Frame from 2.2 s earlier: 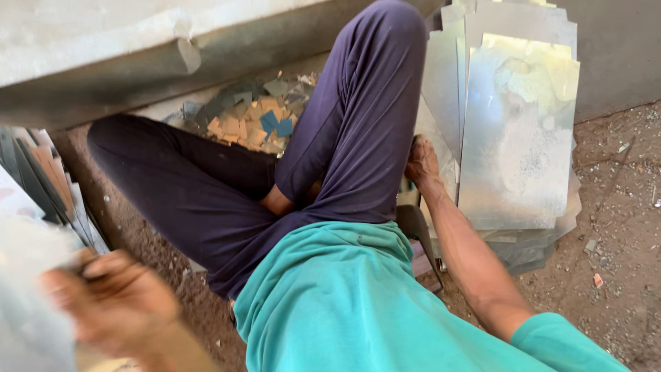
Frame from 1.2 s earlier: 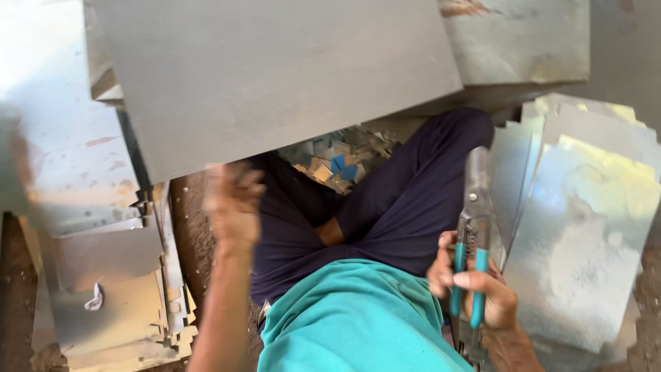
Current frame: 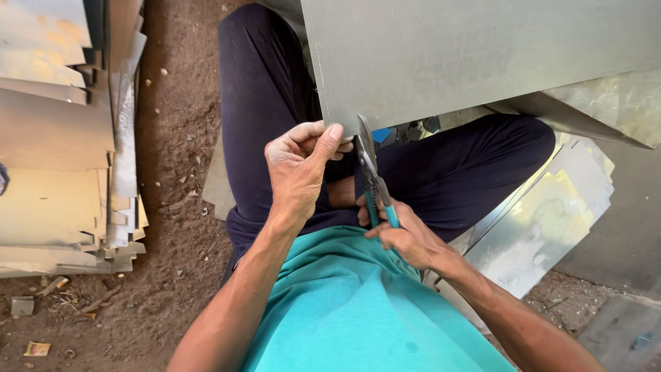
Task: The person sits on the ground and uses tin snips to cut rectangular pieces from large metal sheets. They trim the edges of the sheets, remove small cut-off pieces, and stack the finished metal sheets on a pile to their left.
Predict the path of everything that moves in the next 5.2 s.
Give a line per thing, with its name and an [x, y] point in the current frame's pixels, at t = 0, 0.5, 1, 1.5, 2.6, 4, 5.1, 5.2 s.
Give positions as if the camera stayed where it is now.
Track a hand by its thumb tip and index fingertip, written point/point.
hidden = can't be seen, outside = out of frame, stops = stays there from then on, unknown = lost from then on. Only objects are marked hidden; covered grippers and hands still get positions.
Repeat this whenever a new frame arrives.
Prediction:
tin snips with teal handles: [375, 184] [371, 172] [390, 195] [439, 191] [422, 187] [379, 175] [452, 188] [453, 189]
large grey metal sheet: [475, 41] [450, 49] [386, 37] [355, 39] [330, 36] [427, 77] [355, 49] [350, 43]
left hand: [340, 130]/[342, 127] [333, 133]/[335, 129] [316, 85]/[324, 108] [449, 134]/[448, 134] [296, 96]/[297, 87] [334, 62]/[329, 106] [471, 142]/[462, 140] [472, 131]/[452, 123]
right hand: [385, 239]/[363, 207] [381, 221]/[375, 217] [409, 240]/[394, 228] [421, 238]/[409, 209] [421, 236]/[417, 233] [397, 232]/[390, 226] [430, 225]/[425, 224] [440, 223]/[440, 223]

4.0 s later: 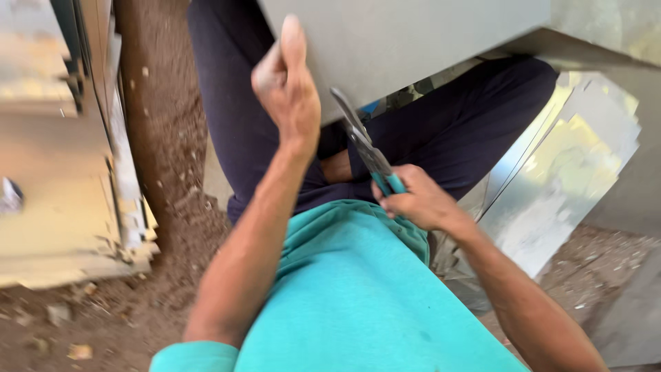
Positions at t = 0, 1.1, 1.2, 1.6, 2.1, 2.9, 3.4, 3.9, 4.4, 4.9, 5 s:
tin snips with teal handles: [367, 150] [447, 155] [449, 156] [460, 166] [409, 171] [357, 155] [355, 143] [418, 163] [438, 162] [435, 158] [435, 152]
large grey metal sheet: [403, 36] [322, 12] [315, 6] [287, 1] [429, 14] [447, 28] [445, 27] [286, 1] [332, 24] [325, 18] [306, 14]
left hand: [296, 31]/[300, 82] [462, 103]/[453, 103] [462, 92]/[441, 85] [443, 126]/[429, 106] [246, 75]/[251, 75] [317, 101]/[316, 92] [318, 89]/[314, 89] [365, 87]/[366, 118] [438, 110]/[435, 109] [441, 90]/[429, 87] [434, 81]/[405, 77]
right hand: [391, 208]/[384, 202] [427, 197]/[422, 196] [437, 193]/[438, 193] [435, 213]/[432, 209] [410, 219]/[400, 212] [369, 213]/[348, 185] [363, 199]/[361, 199] [415, 214]/[398, 194] [422, 209]/[413, 184] [434, 195]/[431, 189] [437, 199]/[437, 193]

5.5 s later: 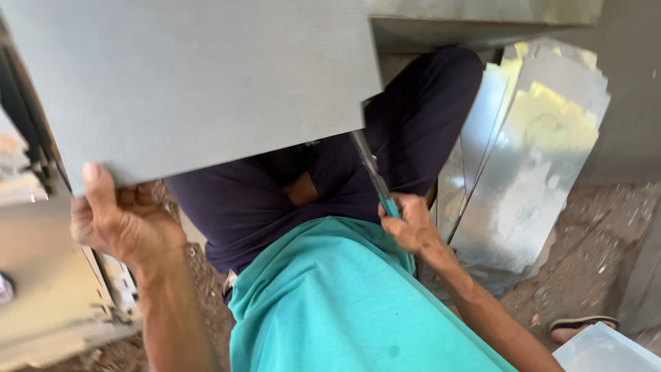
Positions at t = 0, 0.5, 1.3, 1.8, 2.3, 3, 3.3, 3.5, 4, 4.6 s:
tin snips with teal handles: [374, 176] [308, 189] [298, 182] [402, 174] [385, 158] [395, 183] [387, 210] [394, 211] [383, 212] [383, 212]
large grey metal sheet: [196, 77] [302, 68] [299, 72] [222, 50] [225, 48] [267, 40] [279, 45] [271, 38] [254, 54] outside
left hand: [99, 158]/[139, 165] [233, 156]/[230, 151] [215, 125]/[224, 141] [349, 111]/[351, 117] [373, 111]/[371, 110] [365, 112]/[356, 112] [378, 125]/[364, 119] [370, 133]/[360, 121] [332, 179]/[325, 176] [159, 155]/[167, 142]
right hand: [386, 215]/[384, 213] [335, 246]/[314, 224] [319, 226]/[319, 226] [388, 231]/[375, 205] [376, 213]/[365, 191] [420, 229]/[420, 228] [408, 251]/[416, 242] [414, 250]/[424, 241] [408, 143]/[397, 136] outside

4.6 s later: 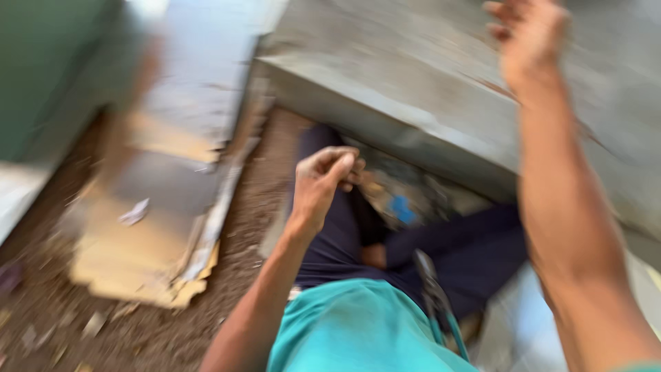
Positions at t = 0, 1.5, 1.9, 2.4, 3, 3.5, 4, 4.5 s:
spotted metal sheet with red mark: [196, 77] [392, 91] [426, 83] [445, 41] stops
plain shiny metal sheet: hidden [242, 34] [242, 34] [242, 34] [139, 25] [207, 83] [222, 99] [231, 109]
left hand: [340, 157]/[347, 153] [477, 178]/[467, 126] [308, 108]/[293, 97] [221, 74]/[164, 33] [201, 71]/[178, 27] [257, 141]/[234, 132] [223, 155]/[198, 164] [259, 177]/[243, 152]
right hand: outside [405, 196]/[404, 185] [462, 155]/[462, 157] [408, 208]/[403, 197] [370, 210]/[365, 203] [368, 223]/[363, 215] [350, 231]/[343, 224] [346, 241]/[338, 233]

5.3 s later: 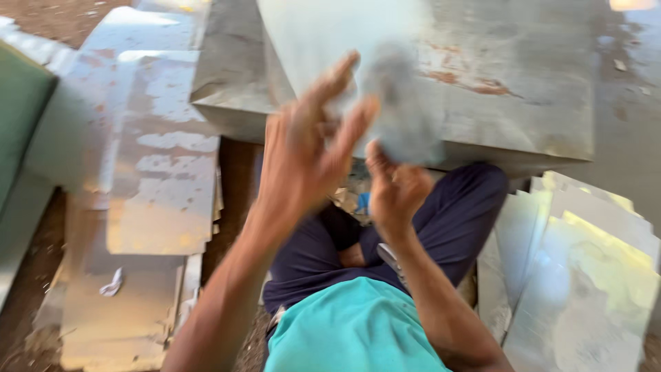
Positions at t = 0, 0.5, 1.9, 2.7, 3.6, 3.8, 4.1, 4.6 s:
spotted metal sheet with red mark: [336, 28] [350, 5] [270, 73] stops
plain shiny metal sheet: [351, 67] [544, 40] [382, 95] [382, 95] [382, 95] [382, 95] hidden hidden
blotchy metal sheet: [163, 155] [163, 155] [144, 183] [117, 181] [353, 48] [469, 39] [517, 76] [479, 67]
spotted metal sheet with stripes: hidden hidden hidden [144, 117] [170, 150] [173, 138] [160, 129] [133, 164]
left hand: [347, 122]/[317, 74] [307, 36]/outside [193, 236]/[164, 217] [125, 224]/[131, 208] [206, 210]/[215, 218] [203, 210]/[208, 211] [189, 199]/[195, 204] [142, 217]/[154, 216]
right hand: [379, 149]/[379, 152] [538, 110]/[534, 111] [258, 245]/[250, 232] [209, 267]/[187, 236] [362, 77]/[364, 82] [482, 70]/[489, 73] [521, 121]/[522, 124] [300, 200]/[299, 198]

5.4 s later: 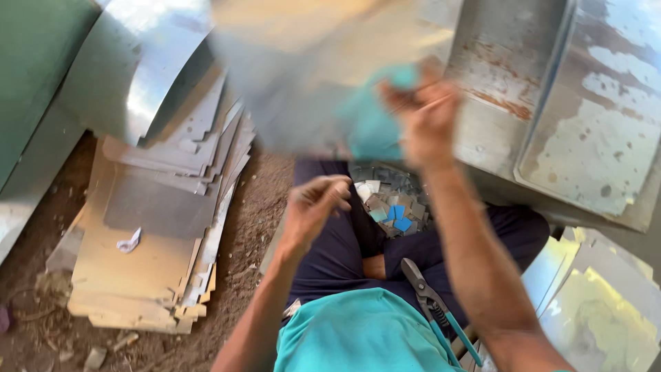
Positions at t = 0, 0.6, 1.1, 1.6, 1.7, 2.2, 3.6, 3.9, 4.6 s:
spotted metal sheet with stripes: [330, 67] [408, 25] [404, 35] [400, 24] [400, 24] [400, 24] [400, 24] [400, 24] hidden
speckled metal sheet: [139, 62] [174, 33] [168, 21] [224, 100] [219, 99] [626, 128] [537, 61] [537, 61] hidden
metal sheet with rust flecks: hidden hidden [132, 49] [132, 49] [132, 49] [132, 49] [154, 25] [150, 11] [244, 29]
left hand: [330, 182]/[338, 182] [124, 67]/[140, 68] [175, 92]/[177, 98] [296, 172]/[304, 168] [303, 180]/[314, 176] [482, 249]/[483, 252] [213, 89]/[178, 67] [186, 78]/[187, 83] [161, 111]/[153, 112]
right hand: [415, 84]/[401, 72] [399, 69]/[415, 33] [410, 47]/[441, 20] [256, 109]/[256, 102] [269, 124]/[266, 110] outside [313, 173]/[306, 157] [262, 138]/[259, 121] outside

